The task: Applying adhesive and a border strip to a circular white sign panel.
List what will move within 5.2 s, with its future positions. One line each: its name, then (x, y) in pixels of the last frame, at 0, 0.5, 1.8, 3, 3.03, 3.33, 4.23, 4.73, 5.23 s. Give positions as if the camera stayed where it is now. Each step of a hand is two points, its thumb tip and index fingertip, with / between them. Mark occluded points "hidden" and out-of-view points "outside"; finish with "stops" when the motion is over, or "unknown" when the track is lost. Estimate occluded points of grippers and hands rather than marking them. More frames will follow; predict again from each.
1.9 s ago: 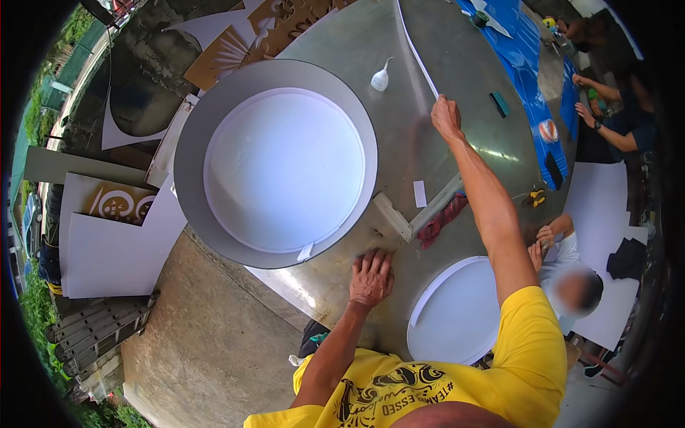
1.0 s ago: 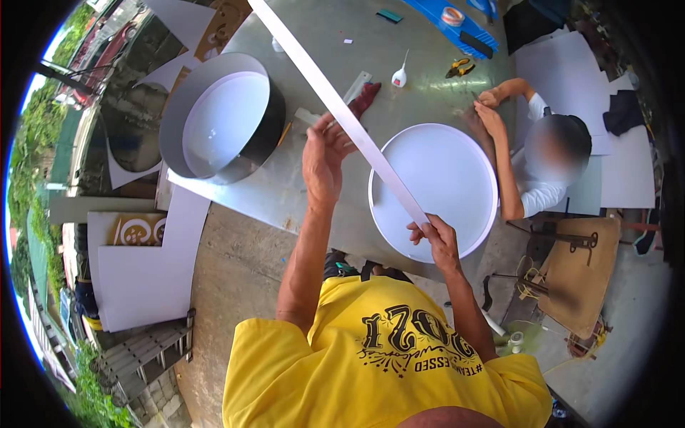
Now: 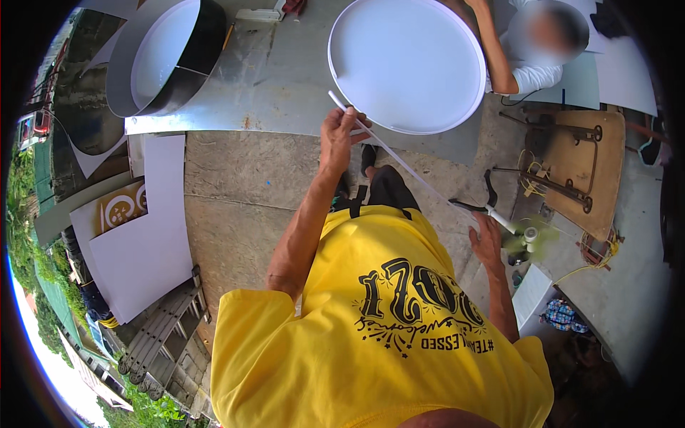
long white border strip: (405, 166) (419, 151) (402, 153) (418, 140) (417, 140) (414, 146) (402, 144) (404, 146) (403, 139)
left hand: (349, 108)/(356, 111) (372, 97)/(372, 106) (348, 101)/(340, 94) (358, 97)/(348, 89) (360, 96)/(349, 89) (362, 96)/(349, 95) (356, 96)/(345, 87) stops
right hand: (474, 228)/(474, 214) (453, 186)/(447, 171) (432, 184)/(422, 165) (399, 130)/(391, 119) (401, 129)/(393, 118) (398, 136)/(390, 122) (392, 137)/(384, 123) (407, 150)/(407, 142) (404, 146)/(406, 139)

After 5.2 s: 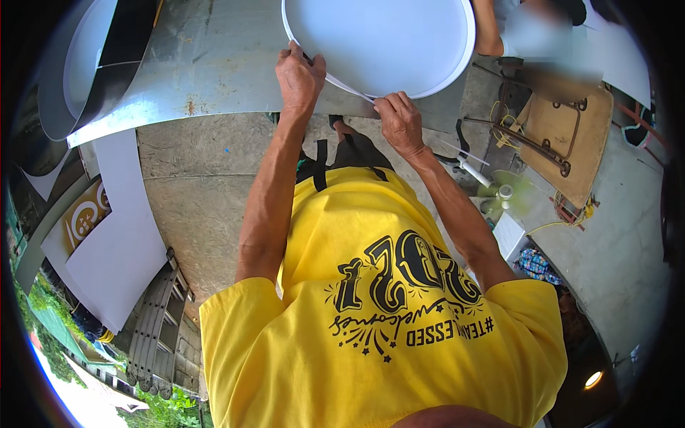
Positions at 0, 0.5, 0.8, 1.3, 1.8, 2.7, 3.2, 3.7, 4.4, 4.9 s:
long white border strip: (375, 103) (380, 102) (385, 126) (372, 111) (363, 113) (359, 115) (325, 50) (329, 55) (358, 119) (371, 113)
left hand: (318, 57)/(302, 48) (323, 53)/(305, 45) (325, 56)/(307, 52) (325, 56)/(302, 49) (331, 57)/(306, 47) (328, 57)/(306, 47) (337, 65)/(318, 53) (338, 66)/(324, 57) (324, 61)/(316, 58) (320, 57)/(307, 54)
right hand: (375, 111)/(378, 104) (383, 105)/(386, 103) (364, 71)/(360, 65) (308, 46)/(312, 44) (310, 47)/(316, 41) (309, 44)/(316, 41) (322, 44)/(311, 36) (326, 50)/(320, 45) (349, 61)/(346, 53) (395, 135)/(388, 118)

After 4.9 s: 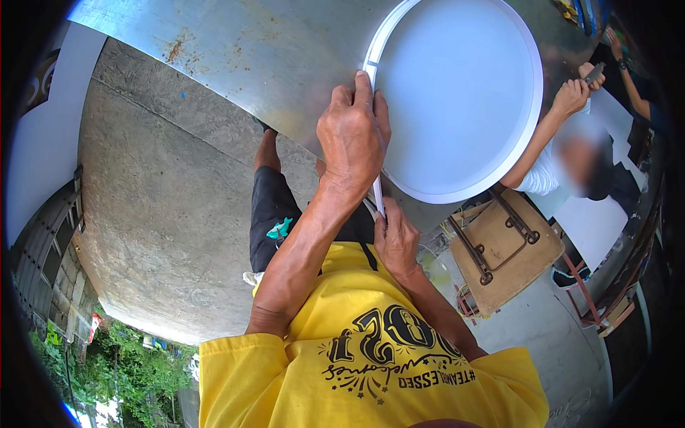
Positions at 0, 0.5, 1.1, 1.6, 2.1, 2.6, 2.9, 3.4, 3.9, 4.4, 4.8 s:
left hand: (374, 97)/(361, 79) (381, 99)/(367, 76) (378, 99)/(370, 77) (379, 99)/(370, 75) (382, 102)/(374, 76) (382, 121)/(369, 96) (381, 125)/(367, 104) (381, 126)/(375, 89) (377, 127)/(382, 86) (377, 128)/(381, 85) (363, 128)/(364, 87)
right hand: (379, 215)/(386, 198) (384, 216)/(388, 196) (383, 216)/(386, 196) (404, 99)/(398, 92) (382, 72)/(384, 72) (382, 73)/(384, 71) (383, 71)/(385, 70) (383, 70)/(383, 70) (383, 69)/(379, 70) (383, 68)/(379, 71) (459, 34)/(459, 28)

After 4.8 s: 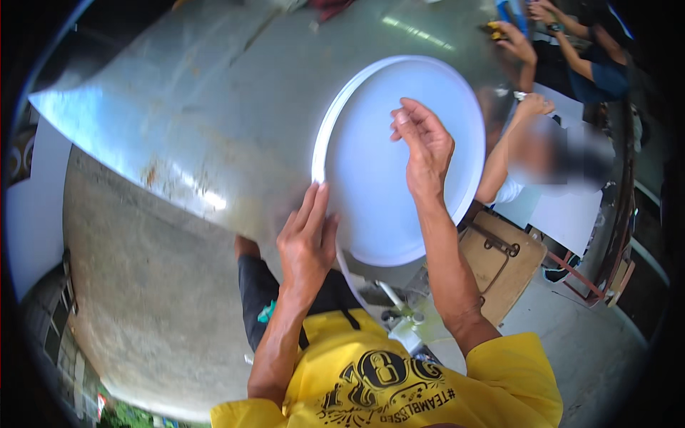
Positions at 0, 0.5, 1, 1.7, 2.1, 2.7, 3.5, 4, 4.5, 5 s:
white glue bottle with red label: hidden outside (455, 103) (401, 236) (387, 220) (375, 219) (374, 222) (386, 233) (433, 109) hidden
left hand: (332, 217)/(327, 183) (339, 217)/(336, 184) (336, 215)/(331, 182) (325, 213)/(313, 182) (324, 213)/(308, 179) (323, 214)/(307, 180) (323, 215)/(307, 180) (324, 214)/(308, 180) (322, 211)/(312, 178) (341, 211)/(334, 177)
right hand: (403, 111)/(404, 101) outside (462, 106)/(455, 74) (391, 242)/(398, 217) (381, 230)/(398, 211) (373, 231)/(391, 212) (372, 235)/(391, 214) (386, 244)/(399, 223) (428, 119)/(430, 98) (379, 24)/(392, 9)

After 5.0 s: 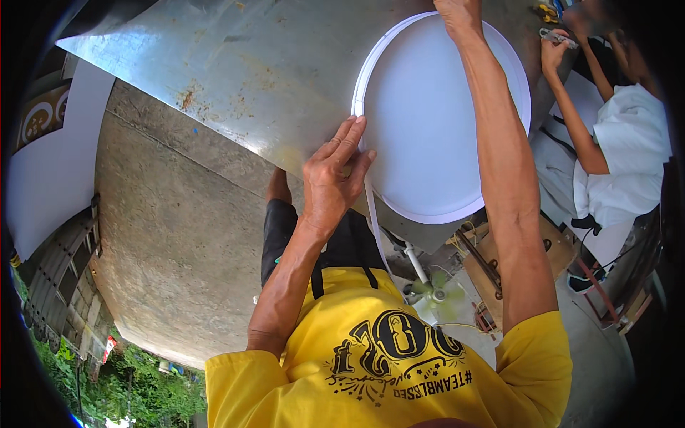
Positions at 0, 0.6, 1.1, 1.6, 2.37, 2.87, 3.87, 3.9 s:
long white border strip: (371, 203) (371, 202) (368, 204) (367, 204) (367, 204) (369, 207) (373, 219) (373, 220)
left hand: (368, 156)/(363, 118) (367, 157)/(364, 121) (367, 155)/(365, 119) (368, 156)/(366, 119) (365, 155)/(364, 119) (368, 158)/(360, 122) (374, 170)/(361, 151) (373, 169)/(361, 151)
right hand: outside (436, 13)/(449, 5) (371, 107)/(372, 103) stops

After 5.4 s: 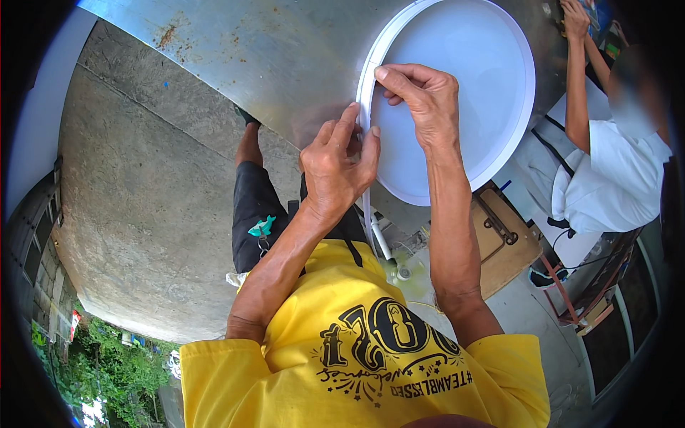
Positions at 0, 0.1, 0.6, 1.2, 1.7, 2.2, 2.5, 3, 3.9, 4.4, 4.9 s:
left hand: (369, 131)/(357, 107) (372, 126)/(357, 104) (371, 119)/(362, 105) (374, 113)/(357, 100) (372, 106)/(354, 97) (371, 101)/(355, 93) (371, 101)/(355, 92) (370, 97)/(353, 90) (376, 108)/(356, 98) (372, 131)/(356, 115) (371, 140)/(356, 128)
right hand: (376, 71)/(378, 70) (377, 70)/(379, 70) (379, 71)/(379, 71) (379, 73)/(379, 72) (378, 73)/(380, 74) (380, 72)/(379, 70) (371, 73)/(377, 71) (371, 174)/(392, 158) (386, 119)/(378, 109) (373, 92)/(372, 90) (373, 91)/(371, 89)

